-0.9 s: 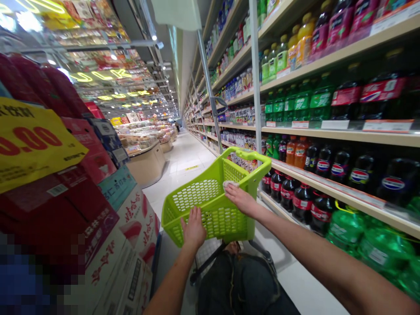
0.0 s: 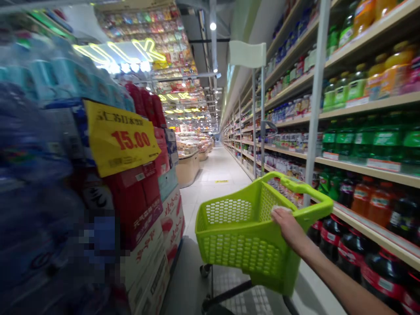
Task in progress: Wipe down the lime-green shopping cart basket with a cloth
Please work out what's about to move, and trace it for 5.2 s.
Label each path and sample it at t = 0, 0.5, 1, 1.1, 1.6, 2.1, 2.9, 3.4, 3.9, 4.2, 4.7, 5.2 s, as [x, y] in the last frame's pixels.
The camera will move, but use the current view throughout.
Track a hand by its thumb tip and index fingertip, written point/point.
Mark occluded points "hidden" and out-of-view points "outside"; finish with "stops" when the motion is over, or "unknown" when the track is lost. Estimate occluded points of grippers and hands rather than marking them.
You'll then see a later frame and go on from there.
lime-green shopping cart: [257, 232] [262, 231] [255, 220] [256, 218] [259, 213] [260, 213] [261, 214] [264, 216] [264, 216] [263, 214] [263, 216] [255, 218]
white patterned cloth: [279, 212] [283, 212] [243, 220] [251, 215] [265, 219] [260, 244] [252, 242] [255, 244] [286, 273] [291, 255] [289, 244] [276, 248]
right hand: [281, 221]/[271, 215] [289, 224]/[277, 215] [248, 228]/[239, 222] [255, 226]/[247, 218] [261, 234]/[252, 223] [269, 265]/[257, 253] [256, 263]/[247, 251] [259, 268]/[249, 256] [289, 286]/[277, 273] [303, 282]/[287, 266] [284, 252]/[275, 241] [275, 257]/[266, 245]

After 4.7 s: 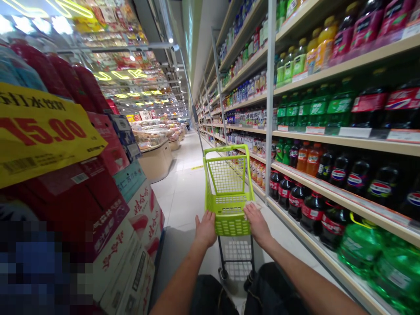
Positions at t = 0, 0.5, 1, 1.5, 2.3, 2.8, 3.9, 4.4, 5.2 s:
lime-green shopping cart: [229, 191] [223, 193] [221, 194] [223, 192] [223, 192] [224, 192] [223, 195] stops
white patterned cloth: [251, 207] [241, 213] [243, 210] [249, 206] [226, 214] [246, 207] [249, 223] [229, 204] [242, 219]
left hand: [211, 230]/[214, 214] [210, 240]/[211, 217] [211, 240]/[212, 217] [214, 240]/[216, 217] [212, 241]/[216, 218] [227, 232]/[224, 212] [246, 221]/[246, 219] [230, 207]/[231, 203] [239, 222]/[242, 219]
right hand: [247, 215]/[241, 208] [241, 221]/[233, 214] [244, 218]/[236, 211] [247, 215]/[240, 208] [229, 222]/[221, 216] [237, 213]/[232, 204] [253, 213]/[247, 207] [246, 216]/[242, 207] [248, 216]/[244, 208]

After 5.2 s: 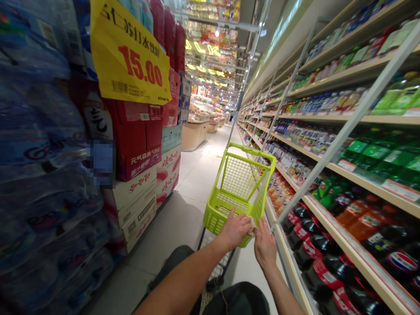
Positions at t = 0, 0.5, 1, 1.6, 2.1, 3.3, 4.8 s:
lime-green shopping cart: [239, 192] [238, 194] [239, 194] [239, 194] [240, 194] [236, 191] [219, 198]
white patterned cloth: [251, 227] [244, 225] [246, 226] [238, 221] [241, 223] [231, 215] [233, 206]
left hand: [247, 228]/[251, 227] [239, 225]/[242, 223] [242, 227]/[246, 226] [234, 223]/[239, 222] [237, 226]/[240, 225] [228, 217]/[233, 217] [221, 205]/[232, 204]
right hand: [258, 229]/[257, 219] [255, 229]/[255, 219] [258, 229]/[258, 220] [259, 228]/[257, 220] [255, 227]/[254, 220] [261, 217]/[264, 209] [249, 229]/[252, 216]

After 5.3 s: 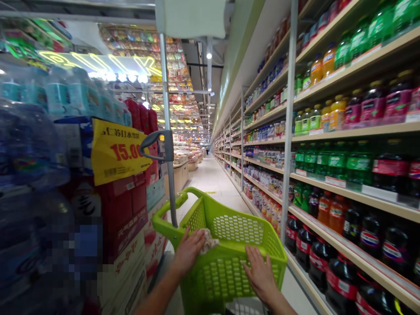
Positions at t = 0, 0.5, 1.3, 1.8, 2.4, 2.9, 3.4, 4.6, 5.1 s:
lime-green shopping cart: [220, 249] [223, 252] [217, 253] [216, 254] [224, 255] [225, 256] [221, 254] [231, 257] [230, 256]
white patterned cloth: [208, 241] [211, 242] [212, 227] [211, 244] [232, 249] [233, 255] hidden [304, 269] [291, 260]
left hand: [198, 244]/[207, 238] [203, 244]/[209, 238] [185, 247]/[194, 226] [180, 254]/[191, 234] [193, 260]/[201, 237] [195, 261]/[202, 237] [198, 260]/[202, 236] [209, 265]/[213, 238] [212, 264]/[216, 238]
right hand: [245, 264]/[244, 248] [251, 270]/[250, 252] [212, 234]/[208, 220] [218, 252]/[210, 241] [236, 259]/[229, 245] [240, 263]/[231, 246] unknown

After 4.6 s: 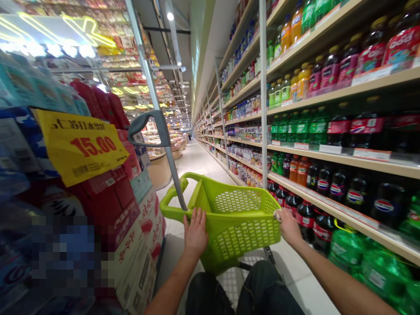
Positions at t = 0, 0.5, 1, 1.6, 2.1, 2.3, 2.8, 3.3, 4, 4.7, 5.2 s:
white patterned cloth: [278, 215] [268, 212] [243, 210] [199, 216] [201, 207] [161, 157] [160, 174] [164, 174] [177, 214] [185, 230] [196, 233]
left hand: [204, 231]/[204, 211] [206, 230]/[207, 210] [206, 231]/[207, 212] [167, 229]/[172, 208] [167, 227]/[175, 209] [162, 226]/[170, 207] [160, 231]/[170, 208] [160, 229]/[170, 207] [162, 229]/[170, 207] [173, 223]/[173, 211] [200, 244]/[199, 240]
right hand: [278, 220]/[269, 213] [270, 219]/[260, 212] [241, 215]/[232, 210] [202, 219]/[196, 212] [206, 206]/[199, 202] [168, 164]/[158, 157] [166, 181]/[157, 177] [173, 184]/[162, 179] [181, 216]/[170, 211] [190, 229]/[182, 221] [203, 231]/[198, 219]

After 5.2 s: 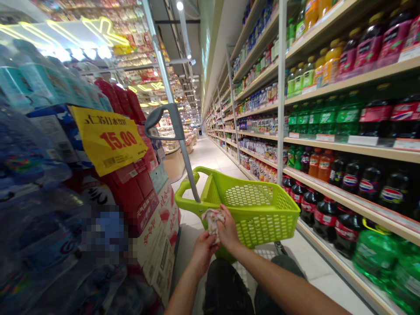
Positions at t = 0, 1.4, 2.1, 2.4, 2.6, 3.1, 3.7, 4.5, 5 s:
white patterned cloth: [213, 223] [219, 219] [245, 210] [252, 213] [258, 216] [277, 212] [288, 227] [267, 221] [250, 225]
left hand: [218, 233]/[216, 229] [220, 219]/[222, 214] [227, 221]/[229, 207] [232, 223]/[233, 208] stops
right hand: [220, 221]/[214, 209] [222, 219]/[213, 209] [250, 222]/[242, 217] [258, 225]/[249, 218] [264, 228]/[255, 223] [283, 224]/[272, 217] [298, 233]/[285, 224] [272, 230]/[259, 223] [252, 227]/[244, 216]

